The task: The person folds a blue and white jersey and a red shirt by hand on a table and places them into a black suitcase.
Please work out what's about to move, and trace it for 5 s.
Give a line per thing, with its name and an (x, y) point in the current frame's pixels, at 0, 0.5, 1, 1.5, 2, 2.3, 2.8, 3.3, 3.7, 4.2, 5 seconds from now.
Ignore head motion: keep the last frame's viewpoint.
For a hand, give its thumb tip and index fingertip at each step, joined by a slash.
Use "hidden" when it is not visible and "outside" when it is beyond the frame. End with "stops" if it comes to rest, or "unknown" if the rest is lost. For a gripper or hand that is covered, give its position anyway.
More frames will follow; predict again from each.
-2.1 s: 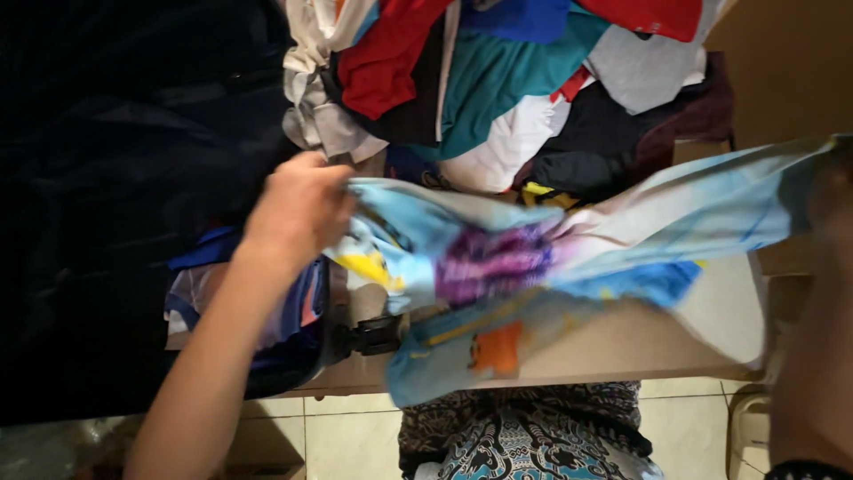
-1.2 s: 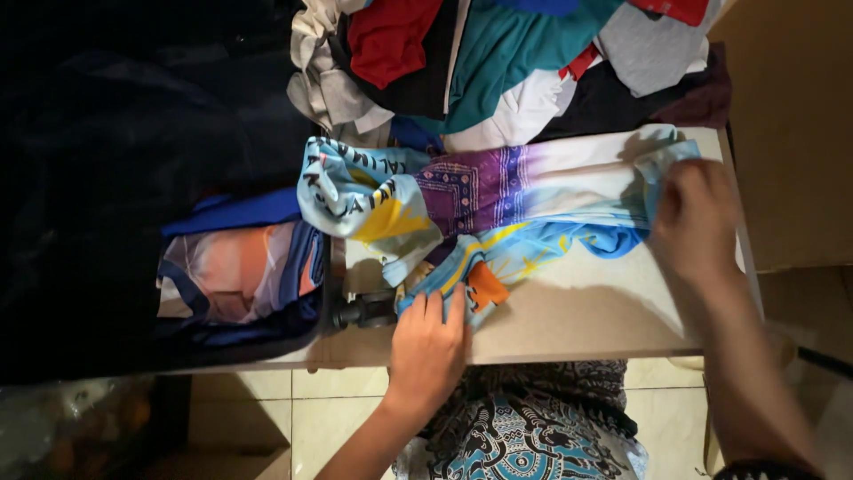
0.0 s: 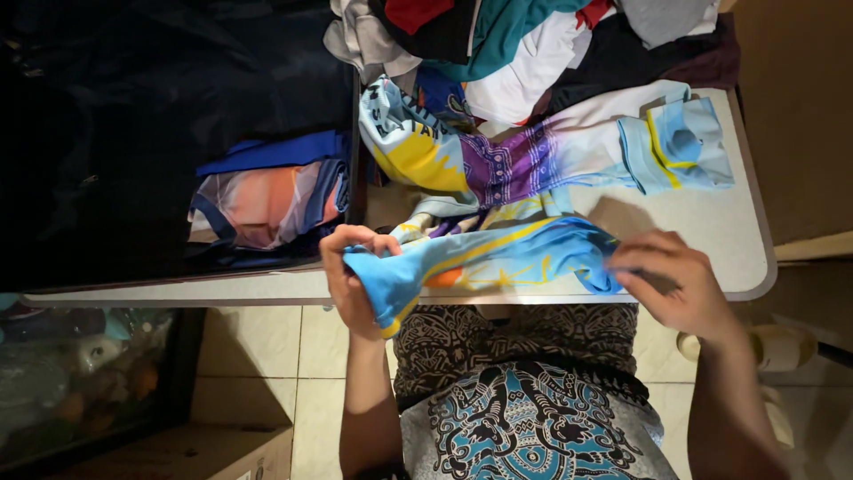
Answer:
light blue and white long-sleeved jersey with purple and yellow print: (493, 187) (483, 198) (501, 200) (498, 193) (489, 193) (482, 198) (480, 213) (486, 200) (509, 161) (502, 165) (485, 164)
left hand: (354, 268)/(364, 238) (352, 305)/(293, 304) (448, 269)/(393, 235) (527, 278)/(544, 250) (524, 303)/(514, 281) (460, 333)/(452, 322) (402, 330)/(412, 322) (435, 188)/(407, 148) (465, 167)/(476, 94) (510, 265)/(470, 248) (445, 272)/(468, 244)
right hand: (619, 281)/(610, 264) (643, 273)/(632, 253) (598, 309)/(592, 286) (578, 298)/(575, 289) (583, 281)/(576, 275) (613, 262)/(628, 247) (547, 282)/(545, 258) (542, 246)/(503, 189) (560, 185)/(542, 126) (562, 176)/(569, 156) (589, 198)/(607, 187)

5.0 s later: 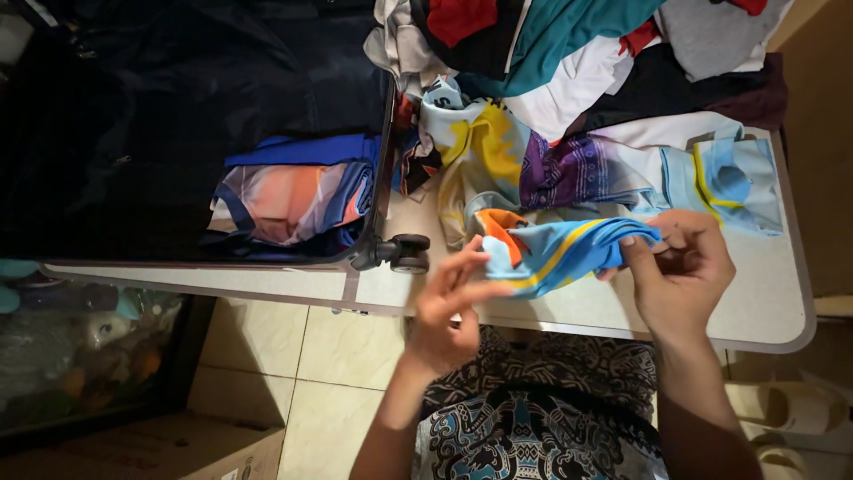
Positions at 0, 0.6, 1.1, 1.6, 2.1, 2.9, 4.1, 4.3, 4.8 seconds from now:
light blue and white long-sleeved jersey with purple and yellow print: (522, 189) (505, 194) (512, 200) (507, 212) (511, 209) (506, 219) (510, 215) (509, 215) (510, 224)
left hand: (470, 294)/(498, 269) (407, 252)/(413, 236) (390, 252)/(397, 240) (448, 276)/(457, 268) (404, 314)/(416, 305) (527, 397)/(532, 380) (466, 363)/(469, 330) (427, 362)/(432, 344) (418, 327)/(429, 314)
right hand: (627, 235)/(648, 226) (665, 229)/(677, 221) (622, 218)/(630, 211) (573, 262)/(559, 251) (609, 273)/(610, 260) (523, 289)/(541, 273) (618, 308)/(627, 291) (641, 291)/(655, 284) (639, 301)/(647, 285)

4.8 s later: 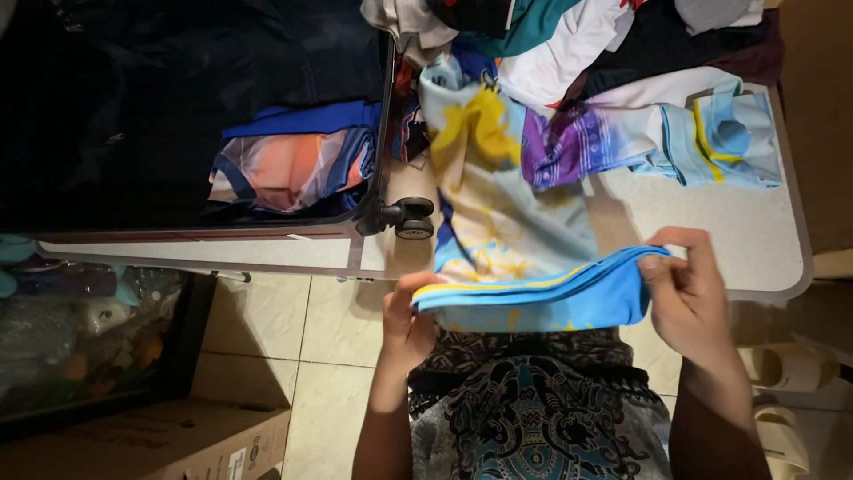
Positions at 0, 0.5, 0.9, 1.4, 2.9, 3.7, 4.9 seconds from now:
light blue and white long-sleeved jersey with purple and yellow print: (517, 187) (529, 189) (544, 180) (559, 180) (531, 152) (509, 176) (511, 172)
left hand: (427, 293)/(438, 278) (450, 299)/(463, 297) (484, 234)/(489, 226) (534, 186)/(533, 175) (471, 267)/(463, 257) (463, 356)/(457, 342) (393, 322)/(397, 313)
right hand: (646, 258)/(653, 242) (592, 277)/(588, 265) (701, 174)/(766, 107) (836, 149)/(844, 137) (601, 255)/(610, 196) (544, 284)/(536, 243) (556, 291)/(551, 274)

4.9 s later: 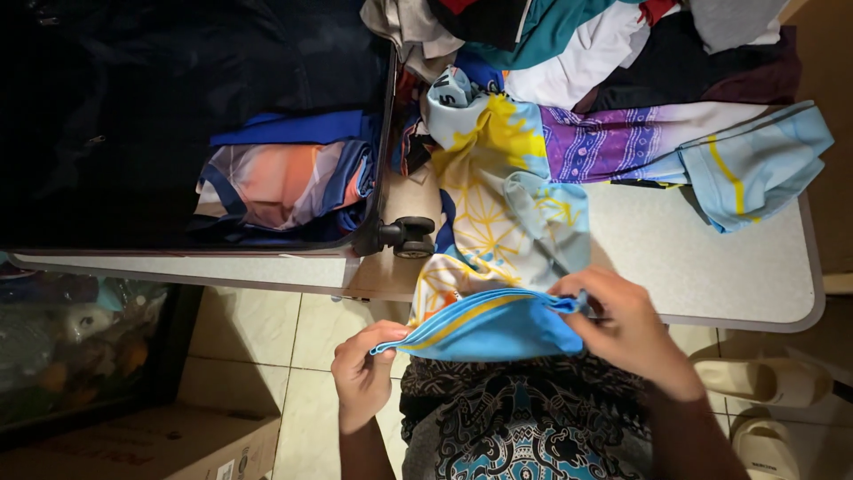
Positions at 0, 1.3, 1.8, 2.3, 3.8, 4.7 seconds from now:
light blue and white long-sleeved jersey with purple and yellow print: (522, 187) (538, 206) (539, 203) (534, 202) (533, 150) (550, 177)
left hand: (395, 344)/(399, 334) (488, 330)/(486, 318) (488, 272)/(486, 264) (506, 201)/(513, 187) (473, 59)/(477, 35) (579, 108)/(590, 88)
right hand: (566, 313)/(562, 295) (579, 263)/(597, 254) (603, 243)/(612, 226) (548, 191)/(561, 191) (700, 99)/(700, 76) (702, 215)/(754, 147)

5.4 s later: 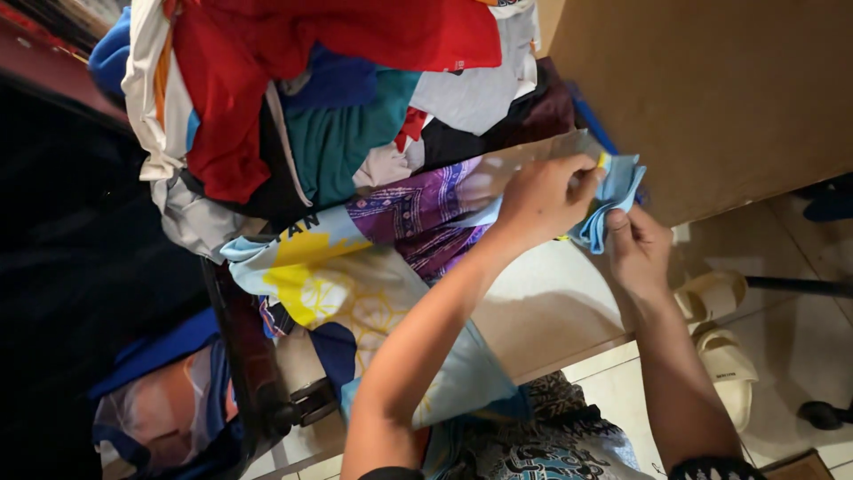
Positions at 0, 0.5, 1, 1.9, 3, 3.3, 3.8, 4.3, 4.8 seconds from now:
light blue and white long-sleeved jersey with purple and yellow print: (386, 267) (408, 287) (429, 280) (392, 256) (378, 267) (376, 259) (366, 261) (409, 279) (426, 270)
left hand: (599, 180)/(595, 173) (377, 94)/(409, 131) (512, 137)/(490, 37) (618, 132)/(637, 128) (444, 195)/(444, 198) (452, 207)/(454, 207) (453, 243)/(463, 227) (447, 207)/(431, 191) (448, 189)/(446, 181)
right hand: (614, 215)/(600, 214) (804, 86)/(796, 72) (745, 88)/(751, 60) (651, 165)/(662, 128) (807, 51)/(801, 41) (762, 83)/(765, 71) (766, 74)/(757, 70) (758, 102)/(748, 104) (753, 96)/(787, 65)

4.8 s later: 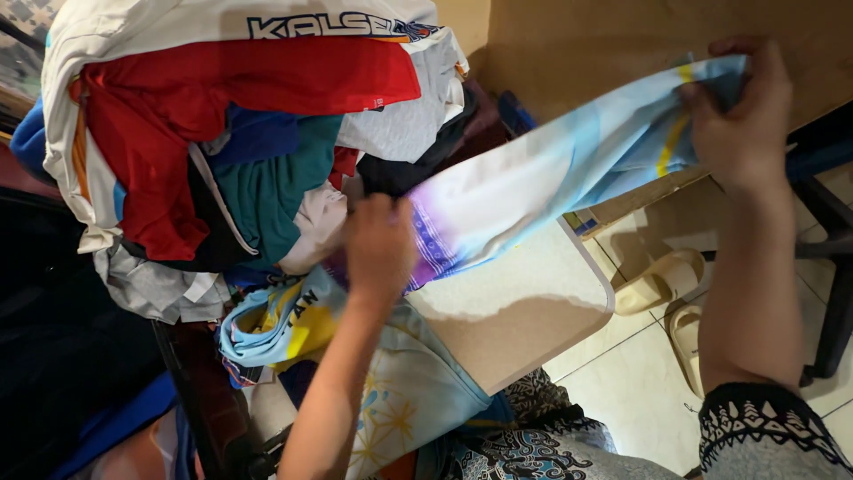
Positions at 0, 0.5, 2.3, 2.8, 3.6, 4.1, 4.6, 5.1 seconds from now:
light blue and white long-sleeved jersey with purple and yellow print: (397, 304) (387, 305) (381, 318) (377, 311) (395, 300) (402, 331) (412, 332) (387, 314)
left hand: (408, 217)/(405, 210) (516, 224)/(543, 206) (297, 310)/(283, 294) (219, 221)/(211, 223) (331, 253)/(324, 241) (413, 281)/(411, 274) (406, 327)/(413, 314) (503, 288)/(490, 273)
right hand: (689, 88)/(714, 55) (683, 97)/(696, 77) unknown

